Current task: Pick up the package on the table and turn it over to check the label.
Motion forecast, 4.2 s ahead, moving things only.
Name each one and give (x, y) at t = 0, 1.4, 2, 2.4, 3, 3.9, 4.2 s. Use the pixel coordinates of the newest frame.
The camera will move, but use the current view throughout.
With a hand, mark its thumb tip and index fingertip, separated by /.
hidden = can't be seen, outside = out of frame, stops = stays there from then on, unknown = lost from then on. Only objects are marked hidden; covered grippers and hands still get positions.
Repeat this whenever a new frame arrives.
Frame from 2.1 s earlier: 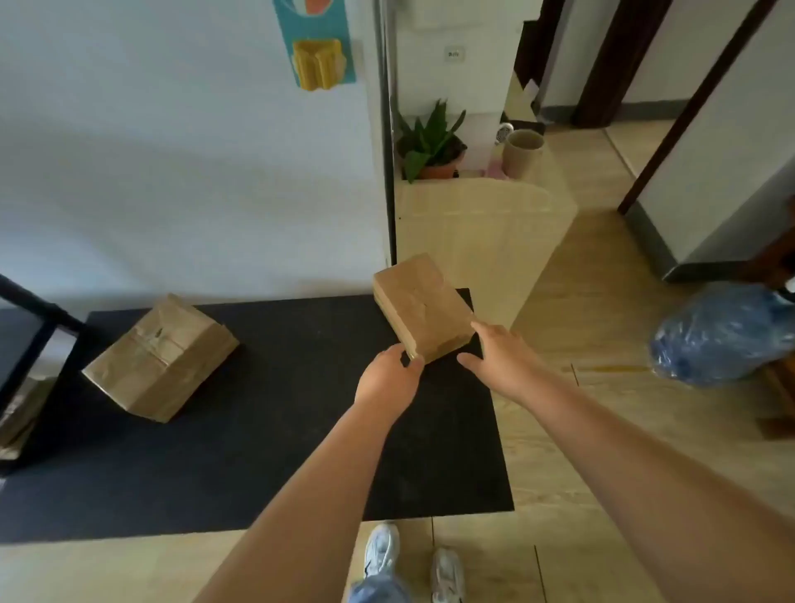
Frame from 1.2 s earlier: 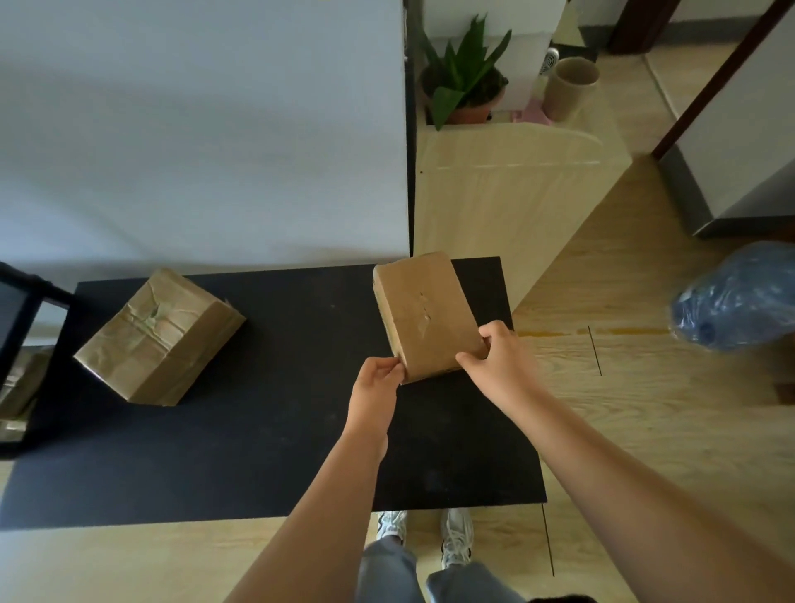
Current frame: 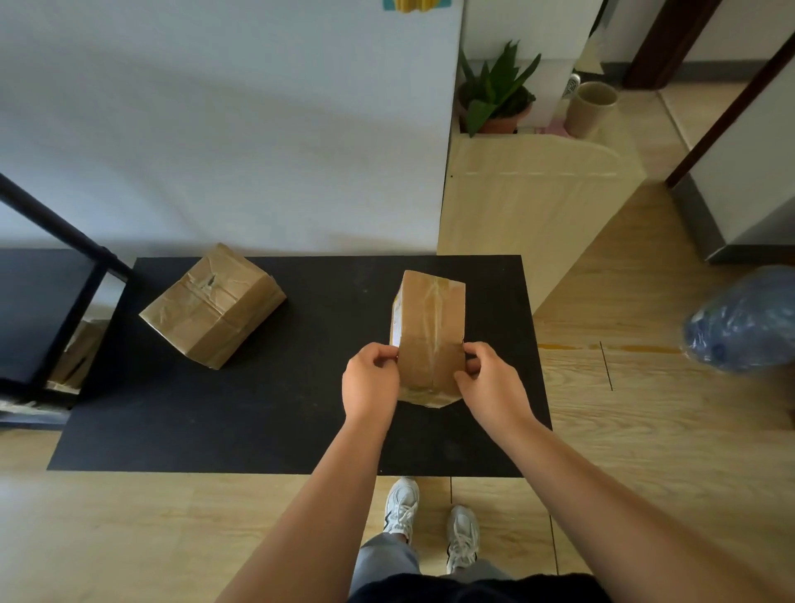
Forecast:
brown cardboard package labeled G155: (430, 338) (441, 358) (444, 313) (460, 226) (527, 121) (508, 203) (357, 309)
left hand: (380, 357)/(396, 348) (412, 366)/(404, 353) (416, 321)/(401, 303) (403, 244)/(402, 217) (416, 180)/(418, 127) (411, 253)/(397, 208) (299, 363)/(268, 306)
right hand: (457, 368)/(465, 340) (456, 382)/(470, 367) (463, 338)/(479, 319) (504, 259)/(507, 235) (592, 208)/(611, 129) (596, 262)/(607, 217) (442, 352)/(436, 299)

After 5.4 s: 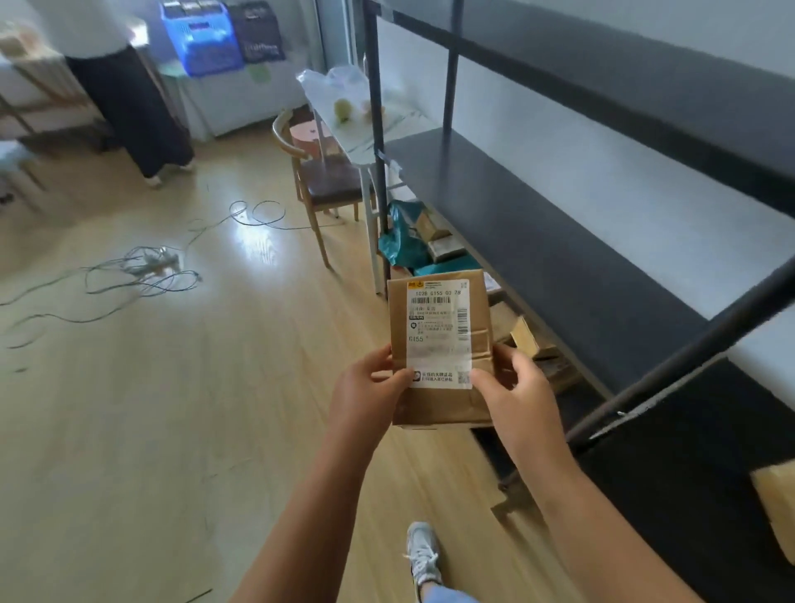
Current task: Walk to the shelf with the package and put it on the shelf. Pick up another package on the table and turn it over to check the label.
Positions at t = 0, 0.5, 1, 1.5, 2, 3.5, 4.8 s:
brown cardboard package labeled G155: (441, 348) (352, 218) (331, 151) (379, 128) (401, 117) (414, 107) hidden
left hand: (410, 368)/(406, 339) (336, 236)/(332, 223) (318, 163)/(325, 157) (368, 137)/(370, 137) (385, 125)/(397, 118) (387, 144)/(407, 139) (594, 443)/(641, 456)
right hand: (471, 365)/(478, 346) (374, 228)/(382, 224) (347, 164)/(356, 169) (392, 136)/(401, 142) (402, 132)/(422, 138) (393, 153)/(417, 157) (598, 503)/(638, 538)

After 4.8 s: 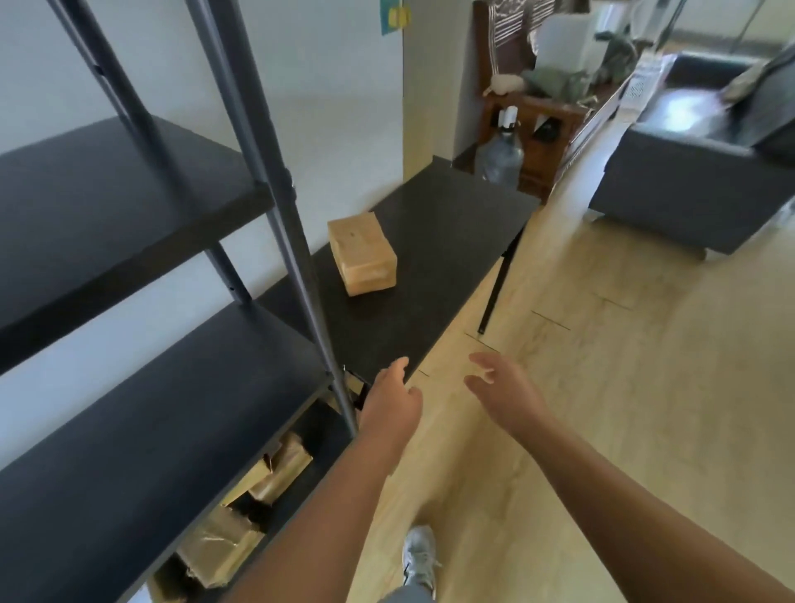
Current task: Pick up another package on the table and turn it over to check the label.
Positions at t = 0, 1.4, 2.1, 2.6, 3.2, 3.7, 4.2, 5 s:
brown cardboard package labeled N294: (363, 254) (373, 225) (415, 204) (430, 203) (426, 199) (438, 203) (442, 191) (443, 201)
left hand: (413, 383)/(404, 351) (349, 256)/(342, 262) (423, 216)/(391, 229) (421, 232)/(411, 236) (434, 232)/(415, 227) (436, 234)/(425, 232) (439, 197)/(419, 210) (453, 224)/(444, 221)
right hand: (466, 373)/(469, 349) (393, 244)/(392, 236) (435, 223)/(427, 226) (445, 214)/(433, 211) (447, 209)/(439, 200) (452, 214)/(439, 213) (451, 188)/(442, 193) (462, 209)/(449, 194)

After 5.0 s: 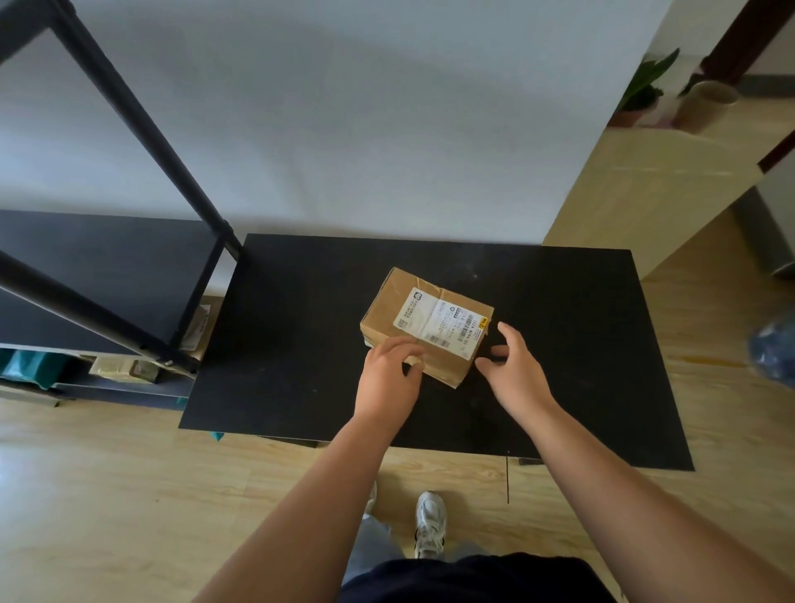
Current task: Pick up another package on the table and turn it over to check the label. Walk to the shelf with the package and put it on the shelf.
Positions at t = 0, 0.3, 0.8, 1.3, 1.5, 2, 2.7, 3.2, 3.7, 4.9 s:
brown cardboard package labeled N294: (427, 326) (431, 325) (431, 335) (426, 353) (429, 354) (432, 350) (439, 248) (438, 235) (393, 266) outside
left hand: (418, 363)/(423, 346) (392, 339)/(386, 310) (374, 336)/(357, 315) (394, 346)/(376, 320) (403, 353)/(381, 339) (413, 360)/(390, 354) (389, 270)/(372, 254) (389, 268)/(370, 255) (339, 289)/(336, 286) outside
right hand: (478, 358)/(504, 320) (462, 350)/(483, 323) (460, 344)/(493, 315) (471, 349)/(488, 306) (460, 357)/(495, 327) (448, 363)/(466, 352) (475, 280)/(489, 241) (488, 265)/(493, 228) (438, 281)/(443, 253) outside

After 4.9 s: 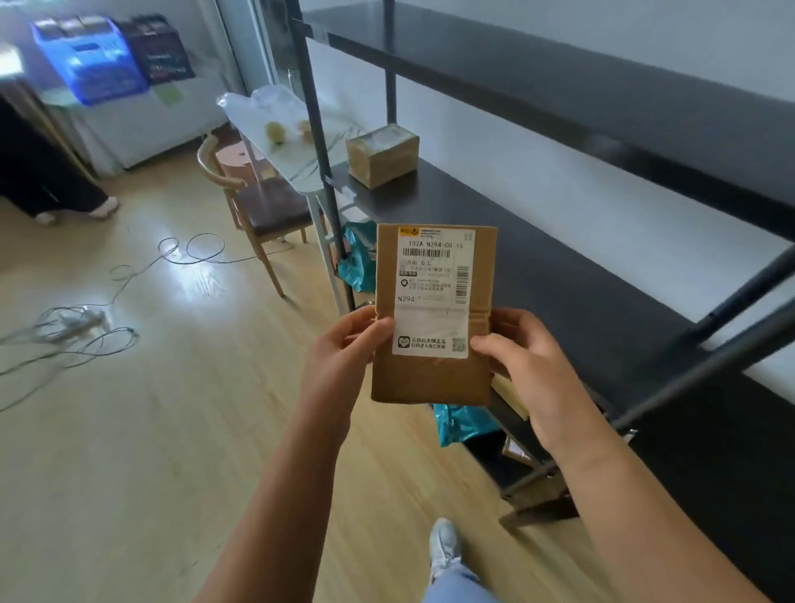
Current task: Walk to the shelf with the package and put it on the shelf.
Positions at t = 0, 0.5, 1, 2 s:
brown cardboard package labeled N294: (434, 313) (325, 193) (258, 115) outside
left hand: (387, 321)/(390, 309) (295, 201)/(295, 201) (228, 120)/(238, 114) outside
right hand: (469, 330)/(477, 311) (349, 197)/(360, 192) (273, 123)/(289, 124) outside

